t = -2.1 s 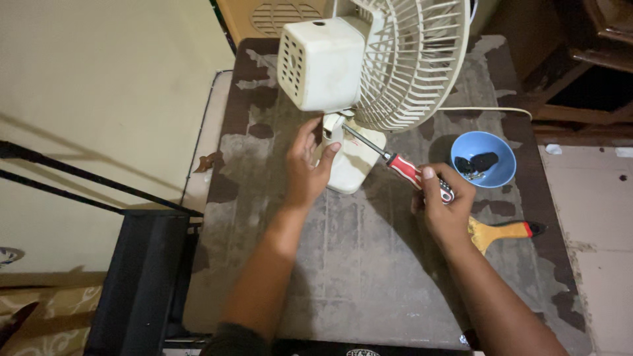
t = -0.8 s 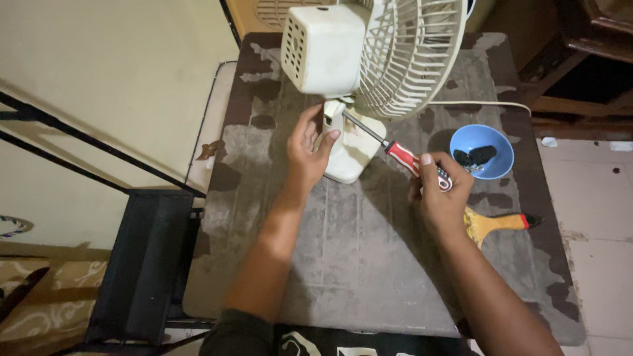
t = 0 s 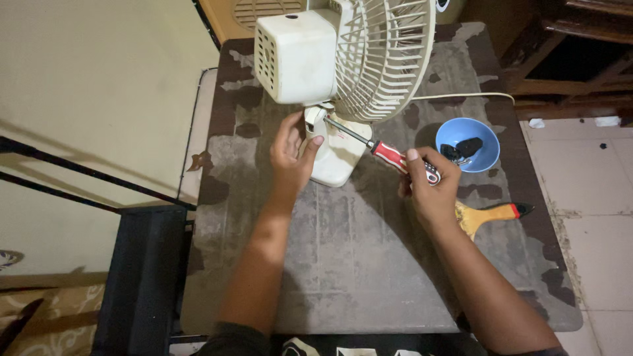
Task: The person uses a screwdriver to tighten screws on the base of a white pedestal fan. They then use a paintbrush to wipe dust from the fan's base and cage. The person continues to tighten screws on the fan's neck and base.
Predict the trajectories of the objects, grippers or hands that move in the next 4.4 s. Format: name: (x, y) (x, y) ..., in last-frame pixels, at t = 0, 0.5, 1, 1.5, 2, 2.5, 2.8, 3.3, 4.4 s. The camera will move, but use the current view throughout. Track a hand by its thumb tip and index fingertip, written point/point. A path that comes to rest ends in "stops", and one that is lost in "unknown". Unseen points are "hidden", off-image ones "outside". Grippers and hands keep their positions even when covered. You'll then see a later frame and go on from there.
right hand: (409, 152)/(402, 165) (408, 152)/(401, 164) (407, 154)/(400, 168) (408, 155)/(400, 168) (407, 153)/(402, 167) (407, 155)/(401, 170) (408, 157)/(402, 170) (410, 161)/(404, 173) (400, 171)/(408, 154)

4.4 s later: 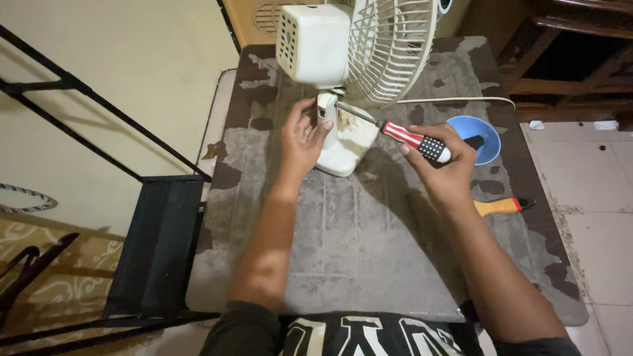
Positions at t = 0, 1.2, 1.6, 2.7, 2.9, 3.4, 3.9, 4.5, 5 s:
screwdriver with stars-and-stripes handle: (394, 131) (407, 124) (409, 121) (410, 131) stops
white pedestal fan: (348, 64) (349, 73) (352, 73) stops
left hand: (330, 125)/(318, 101) (334, 134)/(319, 115) (336, 134)/(320, 116) (339, 135)/(324, 115) stops
right hand: (403, 146)/(412, 131) (434, 115)/(431, 139) (428, 125)/(430, 124) (431, 127)/(432, 132) (447, 120)/(425, 142) (430, 130)/(433, 129) (437, 124)/(426, 143) (440, 123)/(424, 145) (448, 129)/(433, 131)

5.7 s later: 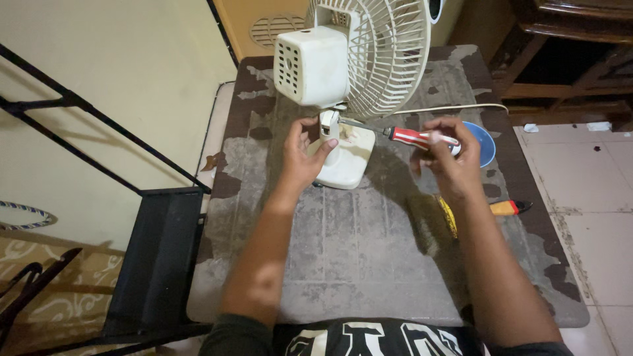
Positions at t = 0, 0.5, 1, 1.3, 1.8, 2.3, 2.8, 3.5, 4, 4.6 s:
right hand: (431, 138)/(429, 132) (418, 148)/(432, 135) (420, 141)/(420, 144) (415, 149)/(426, 135) (418, 148)/(426, 139) (429, 133)/(423, 134) (430, 127)/(423, 141) (428, 131)/(422, 154) (414, 149)/(421, 135) (416, 151)/(427, 135)

